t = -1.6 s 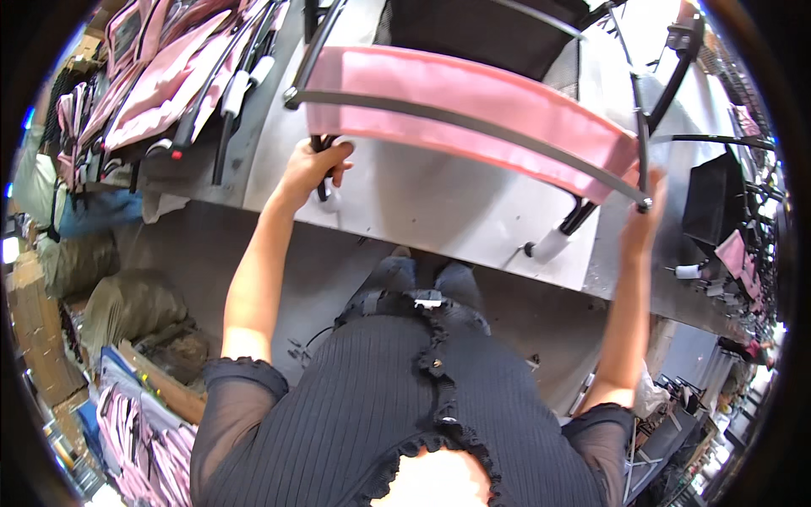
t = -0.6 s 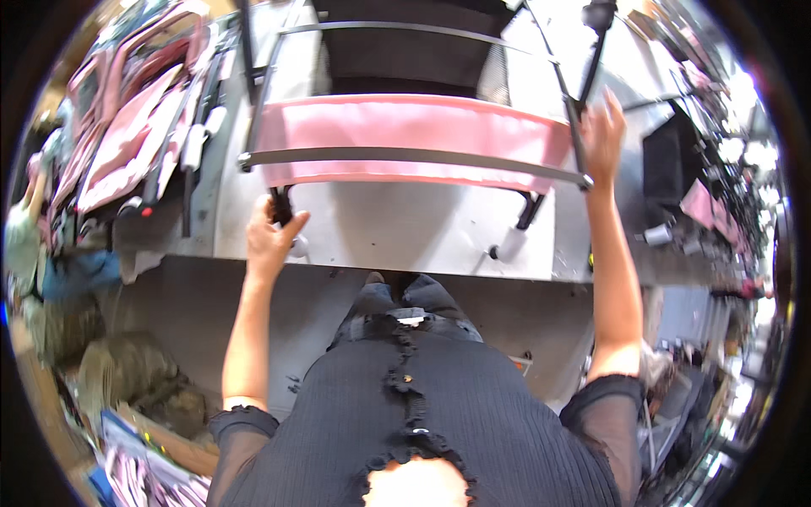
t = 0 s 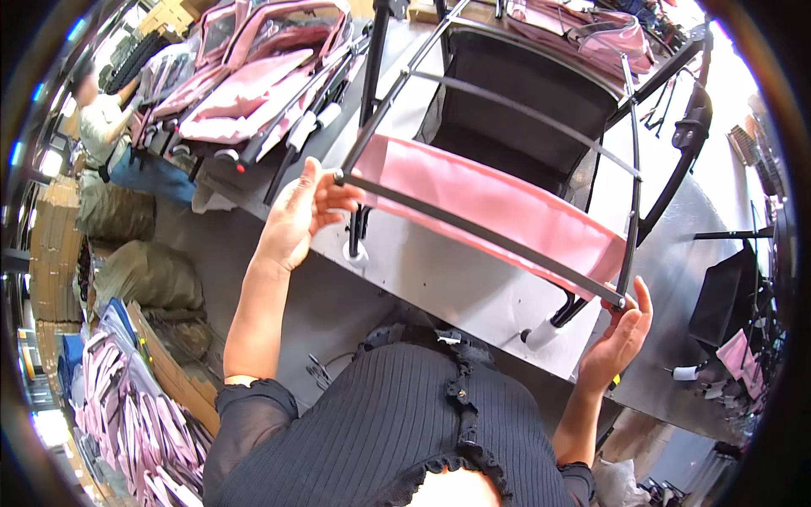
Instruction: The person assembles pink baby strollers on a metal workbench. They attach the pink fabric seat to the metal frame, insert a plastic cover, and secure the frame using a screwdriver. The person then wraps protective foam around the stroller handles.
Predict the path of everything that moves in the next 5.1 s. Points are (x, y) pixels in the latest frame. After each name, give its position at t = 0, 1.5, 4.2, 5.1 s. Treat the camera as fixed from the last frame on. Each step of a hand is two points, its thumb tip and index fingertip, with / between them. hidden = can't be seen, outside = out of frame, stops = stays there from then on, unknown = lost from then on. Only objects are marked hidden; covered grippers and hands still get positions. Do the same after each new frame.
black stroller frame with pink fabric and black basket: (494, 165) (530, 95) (542, 66) (528, 106)
left hand: (318, 168)/(342, 183) (419, 112)/(424, 68) (411, 59)/(430, 69) (336, 191)/(325, 193)
right hand: (626, 308)/(632, 287) (706, 104)/(694, 96) unknown

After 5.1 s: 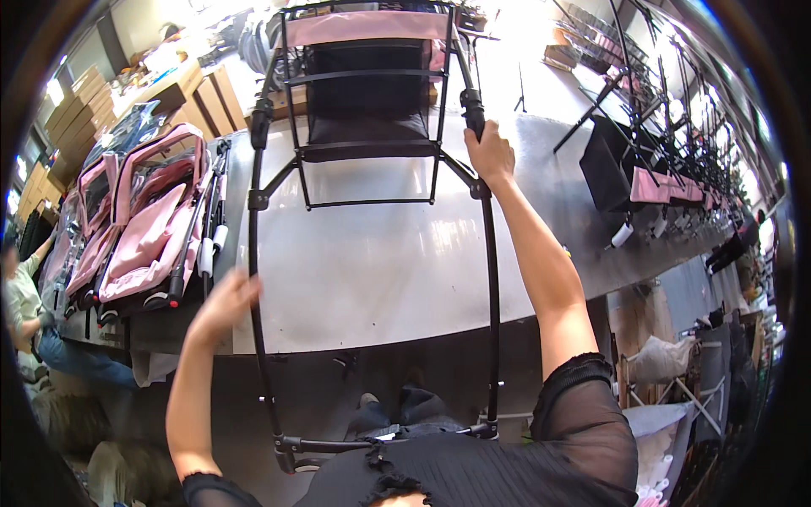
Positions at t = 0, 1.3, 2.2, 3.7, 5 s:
black stroller frame with pink fabric and black basket: (370, 139) (484, 126) (408, 150) stops
white foam sleeve: hidden hidden hidden (645, 392) (398, 243)
white foam sleeve: hidden hidden hidden (613, 388) (396, 288)
left hand: (263, 280)/(254, 290) (505, 352)/(500, 349) (286, 249)/(284, 257) (618, 396)/(639, 368) (398, 262)/(374, 249)
right hand: (467, 129)/(485, 131) (545, 20)/(554, 26) (433, 168)/(449, 167) (625, 407)/(630, 393) (415, 248)/(404, 233)

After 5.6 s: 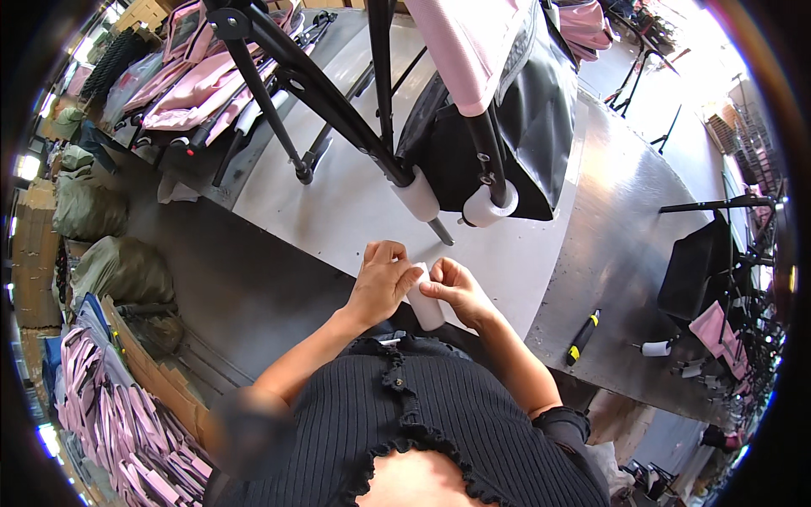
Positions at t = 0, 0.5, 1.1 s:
black stroller frame with pink fabric and black basket: (424, 95) (424, 95) (408, 91)
white foam sleeve: (424, 298) (435, 300) (483, 285)
left hand: (421, 274)/(412, 270) (441, 267)/(424, 273) (411, 202)/(396, 185)
right hand: (421, 288)/(416, 272) (433, 295)/(444, 291) (473, 281)/(484, 269)

